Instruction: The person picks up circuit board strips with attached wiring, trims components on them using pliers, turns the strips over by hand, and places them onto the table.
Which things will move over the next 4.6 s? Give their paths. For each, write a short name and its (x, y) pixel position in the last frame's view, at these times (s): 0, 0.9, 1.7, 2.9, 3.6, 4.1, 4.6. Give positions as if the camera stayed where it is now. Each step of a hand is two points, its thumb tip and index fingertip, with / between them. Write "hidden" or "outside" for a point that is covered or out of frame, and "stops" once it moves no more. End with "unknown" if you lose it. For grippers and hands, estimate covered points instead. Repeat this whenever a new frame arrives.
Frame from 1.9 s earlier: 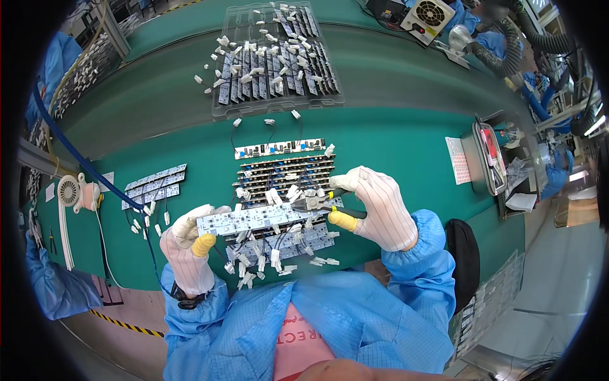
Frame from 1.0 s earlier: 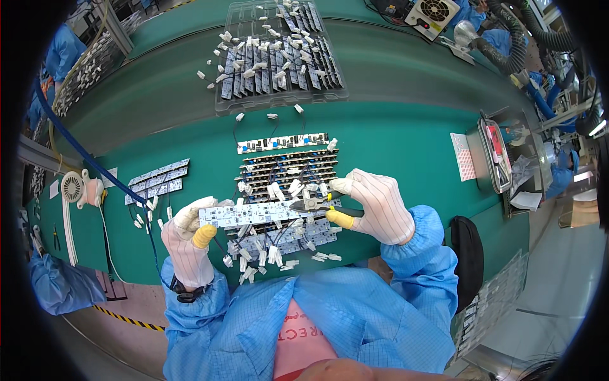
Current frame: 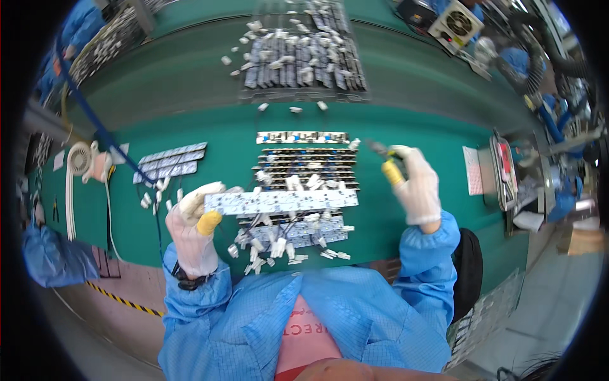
small cutting pliers with black and yellow handles: (386, 153) hidden (401, 171) stops
circuit board strip with wired white connectors: (283, 201) (267, 203) (277, 199) (264, 195) (265, 195) (267, 193) (272, 194)
left hand: (221, 206)/(217, 186) (226, 227)/(222, 198) (197, 198)/(197, 174) (214, 192)/(205, 169) (222, 210)/(221, 192) (202, 186)/(201, 165) (197, 177)/(197, 161)
right hand: (390, 170)/(398, 153) (379, 185)/(361, 160) (358, 207)/(343, 178) (358, 202)/(349, 173) (368, 181)/(353, 155) (355, 207)/(340, 173) (352, 214)/(333, 181)

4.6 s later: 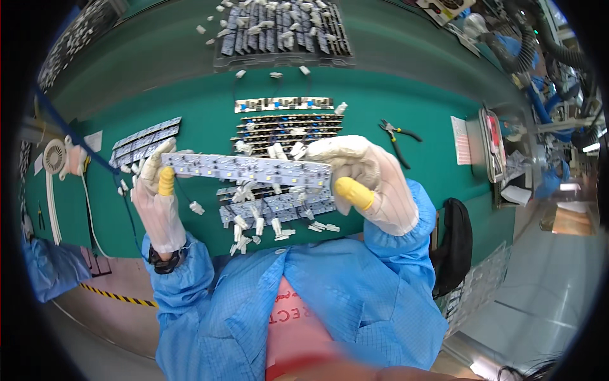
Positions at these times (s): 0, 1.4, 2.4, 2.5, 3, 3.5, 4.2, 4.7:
circuit board strip with wired white connectors: (245, 170) (253, 155) (256, 153) (253, 150) (160, 120) (149, 124) stops
circuit board strip with wired white connectors: (285, 104) (285, 104) (285, 104) (285, 104) (284, 108) (264, 130) (275, 168) (263, 170)
left hand: (167, 161)/(167, 144) (179, 187)/(195, 170) (168, 172)/(189, 149) (163, 177)/(186, 143) (122, 132)/(124, 124) (169, 156)/(193, 130) (221, 212)/(209, 169) (202, 201)/(190, 165)
right hand: (338, 186)/(314, 149) (339, 123)/(324, 128) (337, 135)/(324, 140) (332, 139)/(319, 129) (327, 103)/(325, 96) (338, 135)/(343, 132) (350, 142)/(340, 124) (348, 149)/(342, 128)

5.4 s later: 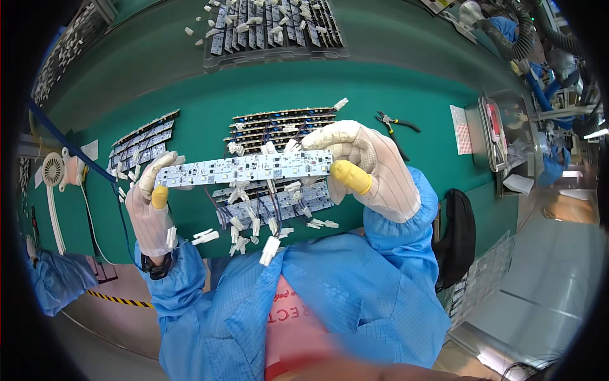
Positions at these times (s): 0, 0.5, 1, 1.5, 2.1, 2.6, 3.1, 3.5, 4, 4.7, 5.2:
circuit board strip with wired white connectors: (245, 169) (242, 169) (245, 163) (246, 161) (237, 168) (237, 161) (242, 146) (240, 150) (239, 141) (148, 126) hidden
small bunch of wired circuit board strips: (142, 147) (142, 147) (142, 147) (142, 147) (142, 147) (142, 147) (142, 147) (142, 147) (142, 147) (147, 147) (127, 39)
left hand: (165, 173)/(168, 153) (177, 198)/(168, 164) (197, 204)/(178, 165) (201, 197)/(182, 166) (173, 165)/(165, 142) (176, 200)/(169, 157) (174, 175)/(182, 154) (175, 166)/(174, 152) (166, 155)/(174, 138) (145, 176)/(131, 146) (133, 51)/(123, 52)
right hand: (335, 165)/(311, 141) (331, 148)/(322, 124) (329, 132)/(320, 114) (330, 130)/(320, 116) (318, 183)/(297, 145) (325, 130)/(314, 115) (319, 124)/(318, 135) (320, 134)/(312, 146) (320, 139)/(314, 107) (329, 133)/(318, 121) (323, 144)/(312, 136)

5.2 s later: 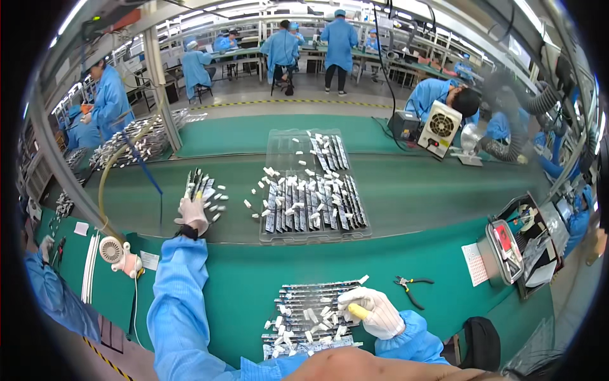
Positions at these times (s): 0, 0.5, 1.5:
small bunch of wired circuit board strips: (200, 189) (174, 215) (174, 215)
left hand: (199, 193)/(190, 188) (227, 163)/(230, 166) (328, 205)/(331, 197)
right hand: (349, 307)/(341, 301) (262, 309)/(251, 273) (275, 228)/(263, 212)

